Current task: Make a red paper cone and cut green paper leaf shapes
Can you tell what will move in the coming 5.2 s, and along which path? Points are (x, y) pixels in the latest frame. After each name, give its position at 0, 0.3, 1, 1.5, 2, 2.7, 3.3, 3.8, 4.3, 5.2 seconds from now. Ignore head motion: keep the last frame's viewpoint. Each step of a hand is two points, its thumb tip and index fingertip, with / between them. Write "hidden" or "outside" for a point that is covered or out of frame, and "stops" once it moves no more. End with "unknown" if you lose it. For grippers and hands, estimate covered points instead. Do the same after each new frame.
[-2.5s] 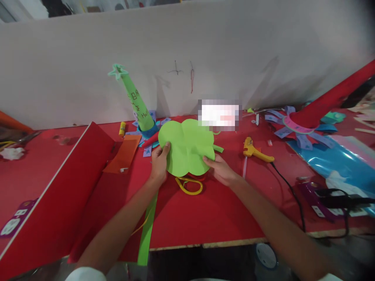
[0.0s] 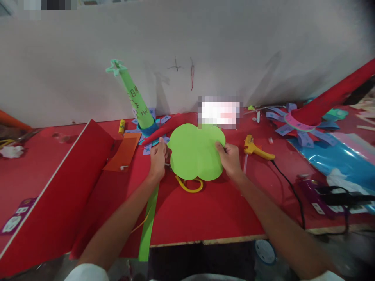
green four-lobed paper cutout: (196, 151) (197, 151) (198, 148) (196, 150) (196, 149) (203, 161) (196, 149) (201, 149) (195, 147) (193, 152)
left hand: (163, 137)/(163, 155) (167, 138)/(168, 150) (183, 150)/(191, 154) (190, 154)/(185, 140) (187, 151)/(185, 149) (187, 153)/(191, 157) (183, 148)/(180, 147) (195, 157)/(189, 156) (196, 156)/(187, 162) (193, 155)/(185, 159)
right hand: (215, 142)/(224, 156) (216, 142)/(224, 155) (205, 149)/(209, 155) (205, 149)/(201, 154) (203, 150)/(208, 156) (206, 153)/(205, 150) (209, 149)/(201, 148) (204, 149)/(205, 148) (201, 156)/(201, 155) (202, 152)/(207, 164)

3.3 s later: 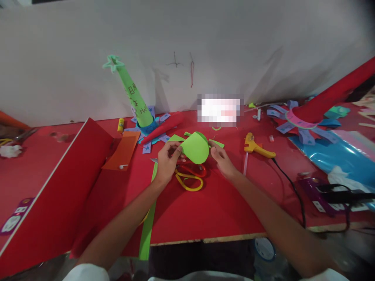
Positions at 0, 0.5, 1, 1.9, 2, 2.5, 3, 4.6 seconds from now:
left hand: (183, 146)/(180, 146) (195, 156)/(188, 155) (195, 155)/(186, 161) (193, 153)/(184, 157) (194, 155)/(183, 161) (193, 153)/(184, 159) (185, 147)/(180, 149) (190, 150)/(190, 155)
right hand: (209, 148)/(201, 146) (204, 148)/(205, 146) (201, 154)/(200, 153) (202, 150)/(207, 163) (203, 149)/(208, 160) (202, 149)/(208, 157) (199, 155)/(201, 158) (202, 149)/(205, 156)

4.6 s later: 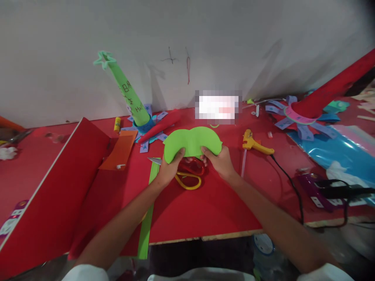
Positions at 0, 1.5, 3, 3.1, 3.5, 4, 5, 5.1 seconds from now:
green four-lobed paper cutout: (193, 143) (196, 149) (176, 100) (168, 97) (125, 79) (149, 88) (177, 97) (179, 99)
scissors with yellow and red handles: (181, 173) (181, 173) (181, 173) (180, 166) (182, 151) (194, 154) (198, 156) (199, 156)
left hand: (187, 148)/(187, 153) (187, 150)/(181, 148) (178, 112)/(166, 102) unknown
right hand: (199, 147)/(203, 155) (204, 145)/(204, 157) (187, 171)/(182, 165) (189, 168)/(185, 162) (188, 164)/(188, 155) (186, 167)/(197, 169) (196, 168)/(192, 169) (197, 167)/(193, 169)

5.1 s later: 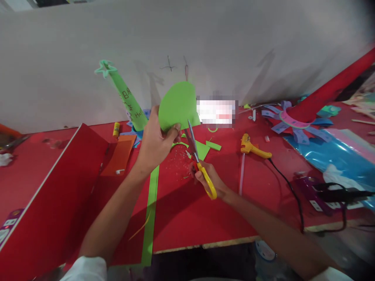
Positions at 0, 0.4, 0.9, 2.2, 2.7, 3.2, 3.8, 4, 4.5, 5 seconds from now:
green four-lobed paper cutout: (179, 106) (186, 112) (188, 113) (188, 111) (181, 117) (182, 120) (183, 121) (185, 122) (186, 123) (181, 129)
left hand: (181, 127)/(172, 115) (184, 129)/(180, 118) (186, 131)/(183, 119) (190, 128)/(184, 124) (182, 127)/(176, 126) (183, 129)/(174, 133) (183, 130)/(175, 133) (186, 131)/(176, 135) (189, 132)/(180, 137) (184, 126)/(179, 125)

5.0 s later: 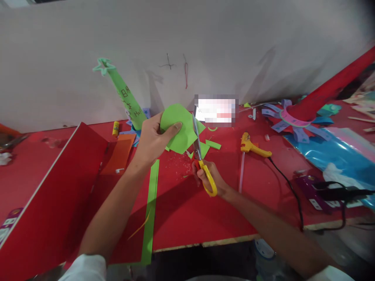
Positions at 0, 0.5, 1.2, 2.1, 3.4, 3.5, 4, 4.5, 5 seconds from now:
green four-lobed paper cutout: (180, 127) (185, 131) (189, 133) (180, 124) (195, 137) (202, 145) stops
scissors with yellow and red handles: (200, 159) (202, 159) (203, 159) (205, 157) (176, 178) stops
left hand: (183, 124)/(177, 124) (185, 126)/(179, 130) (190, 129)/(185, 131) (180, 122)/(176, 119) (190, 138)/(189, 142) (196, 151)/(196, 152) (196, 154)/(198, 145) (196, 153)/(198, 144) (202, 160)/(208, 135)
right hand: (198, 171)/(195, 173) (200, 169)/(195, 173) (201, 168)/(196, 172) (204, 167)/(192, 169) (202, 156)/(191, 152) (206, 151)/(195, 154) (198, 152)/(201, 159) (200, 148)/(206, 156) (203, 148)/(208, 155)

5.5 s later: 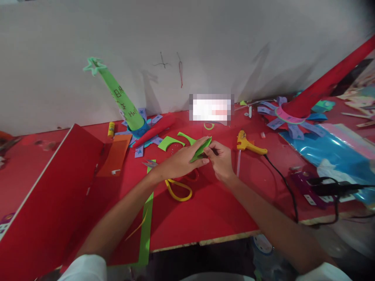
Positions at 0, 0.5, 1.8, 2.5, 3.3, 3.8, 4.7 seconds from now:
green four-lobed paper cutout: (201, 149) (194, 140) (201, 137) (202, 136) (200, 137) (198, 137) (202, 144)
left hand: (210, 161)/(213, 138) (178, 130)/(179, 132) (201, 152)/(194, 145) (201, 151)/(195, 147) unknown
right hand: (202, 146)/(206, 153) (208, 144)/(209, 149) (213, 140)/(210, 145) (201, 149)/(202, 141) (214, 140)/(214, 137) (213, 139)/(212, 139) (207, 142)/(205, 143)

